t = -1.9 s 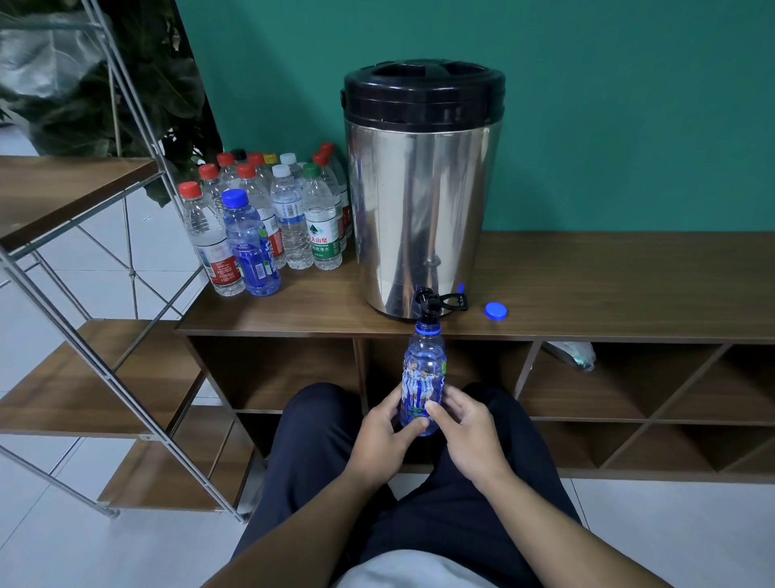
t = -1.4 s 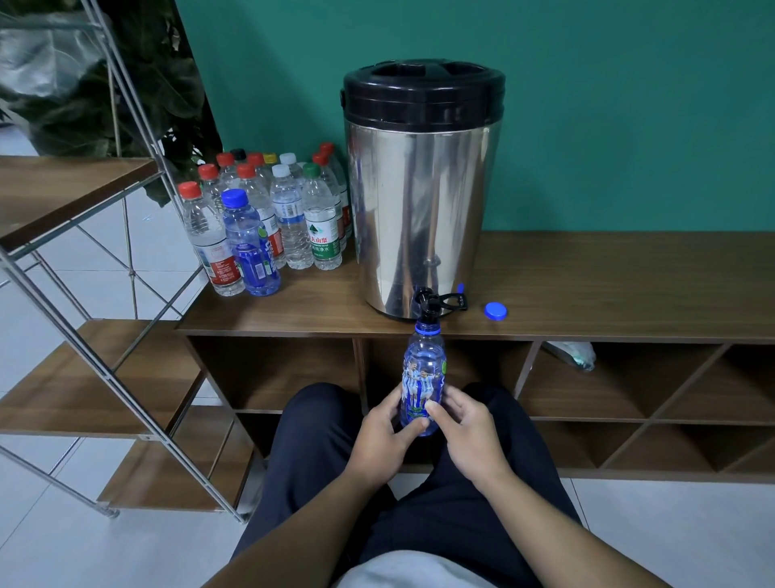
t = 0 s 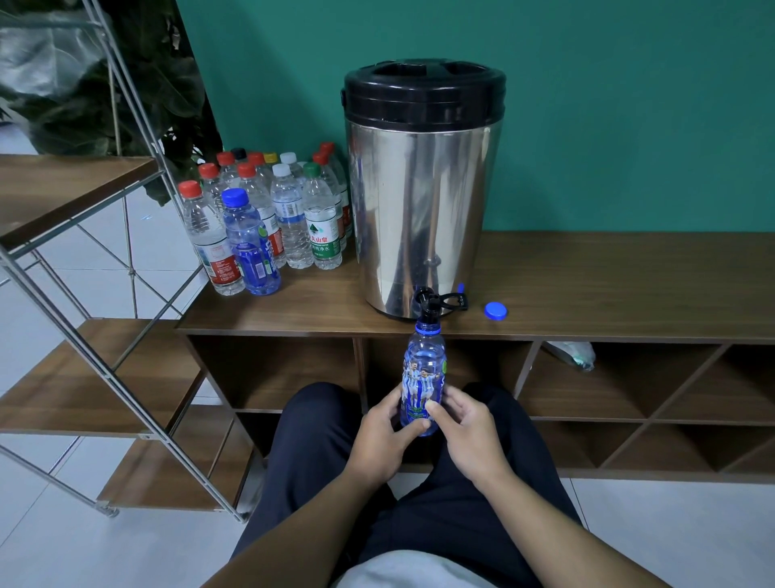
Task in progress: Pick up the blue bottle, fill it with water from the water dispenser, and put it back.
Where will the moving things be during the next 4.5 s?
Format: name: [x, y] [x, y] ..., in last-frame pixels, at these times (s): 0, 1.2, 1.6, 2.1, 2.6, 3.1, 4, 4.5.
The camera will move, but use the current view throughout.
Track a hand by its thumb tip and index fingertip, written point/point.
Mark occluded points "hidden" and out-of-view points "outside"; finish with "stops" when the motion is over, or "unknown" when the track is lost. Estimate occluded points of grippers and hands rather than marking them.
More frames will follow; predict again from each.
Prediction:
left hand: [427, 421]/[425, 386] [427, 422]/[426, 387] [427, 421]/[425, 386] [426, 420]/[425, 387] [432, 423]/[427, 388] [432, 416]/[422, 385] [439, 411]/[424, 373] [440, 412]/[418, 367]
right hand: [431, 405]/[427, 384] [431, 406]/[426, 386] [431, 405]/[426, 383] [431, 406]/[427, 384] [431, 406]/[425, 385] [432, 406]/[426, 386] [428, 403]/[428, 380] [478, 286]/[457, 295]

